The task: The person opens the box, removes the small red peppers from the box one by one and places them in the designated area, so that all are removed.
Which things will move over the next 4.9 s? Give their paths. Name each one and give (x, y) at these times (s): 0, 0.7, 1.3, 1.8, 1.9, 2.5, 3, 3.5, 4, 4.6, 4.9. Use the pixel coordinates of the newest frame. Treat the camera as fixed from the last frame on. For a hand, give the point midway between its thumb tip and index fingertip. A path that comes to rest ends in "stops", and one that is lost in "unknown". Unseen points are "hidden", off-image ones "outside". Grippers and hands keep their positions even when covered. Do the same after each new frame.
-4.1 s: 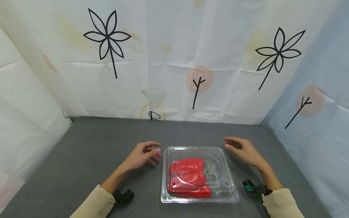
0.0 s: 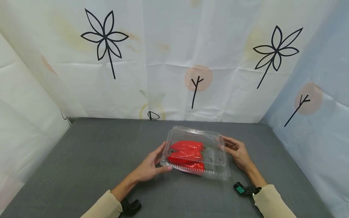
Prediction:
clear plastic clamshell box: (196, 153) (196, 152) (197, 152) (196, 152) (196, 152) (197, 152) (197, 152) (197, 152) (198, 153) (196, 159) (196, 164)
left hand: (167, 154) (167, 152) (167, 151) (166, 152) (166, 152) (166, 151) (167, 151) (167, 151) (167, 151) (165, 147) (163, 142)
right hand: (221, 143) (221, 143) (221, 143) (222, 143) (222, 143) (222, 143) (222, 143) (222, 143) (221, 143) (217, 148) (217, 152)

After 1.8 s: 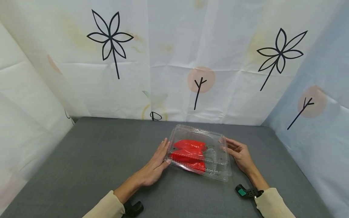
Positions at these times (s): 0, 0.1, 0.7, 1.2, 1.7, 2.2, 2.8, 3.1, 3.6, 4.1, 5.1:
clear plastic clamshell box: (198, 153) (198, 152) (199, 152) (199, 152) (199, 153) (200, 154) (198, 160) (198, 164) stops
left hand: (169, 152) (169, 152) (168, 151) (170, 151) (169, 151) (169, 151) (167, 147) (166, 142) (163, 139) (162, 139) (165, 138)
right hand: (224, 144) (224, 144) (224, 144) (224, 144) (224, 145) (223, 144) (219, 149) (219, 154) (219, 159) (218, 160) (219, 156)

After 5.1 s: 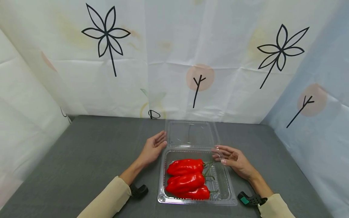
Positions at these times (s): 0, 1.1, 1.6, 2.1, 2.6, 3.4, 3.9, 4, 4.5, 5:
small red pepper: (186, 183) (186, 183) (186, 183) (186, 183) (187, 178) (187, 171) (173, 152) (169, 148) (143, 135) (121, 133)
left hand: (164, 137) (165, 138) (183, 159) (191, 173) (193, 178) (190, 171) (174, 149) (169, 144) (143, 130) (120, 127)

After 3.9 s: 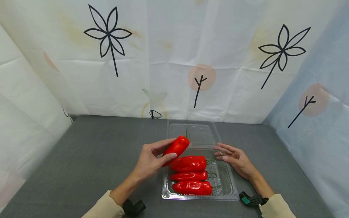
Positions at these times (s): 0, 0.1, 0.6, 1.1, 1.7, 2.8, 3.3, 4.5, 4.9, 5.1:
small red pepper: (175, 151) (171, 147) (145, 134) (123, 133) (109, 135) (106, 137) stops
left hand: (175, 148) (170, 144) (144, 130) (121, 127) (106, 129) (103, 132) (101, 128) (135, 126) (148, 132) (154, 136)

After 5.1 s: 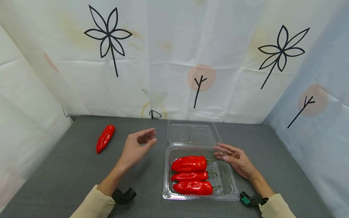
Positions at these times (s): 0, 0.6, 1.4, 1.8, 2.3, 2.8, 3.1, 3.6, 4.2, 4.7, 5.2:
small red pepper: (189, 164) (189, 164) (189, 164) (189, 164) (191, 165) (193, 168) (193, 168) (193, 165) (192, 157) (187, 147) (168, 132)
left hand: (154, 136) (171, 147) (191, 160) (193, 162) (194, 167) (195, 171) (195, 171) (195, 167) (195, 159) (187, 147) (167, 131)

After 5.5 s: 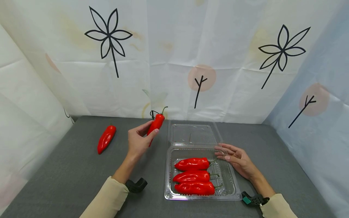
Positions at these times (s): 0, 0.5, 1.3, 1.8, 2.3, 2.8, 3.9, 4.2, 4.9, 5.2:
small red pepper: (155, 127) (139, 129) (127, 134) (124, 134) (122, 134) stops
left hand: (153, 125) (137, 127) (126, 131) (123, 130) (120, 130) (119, 130) (139, 124) (152, 128) (178, 145) (188, 156)

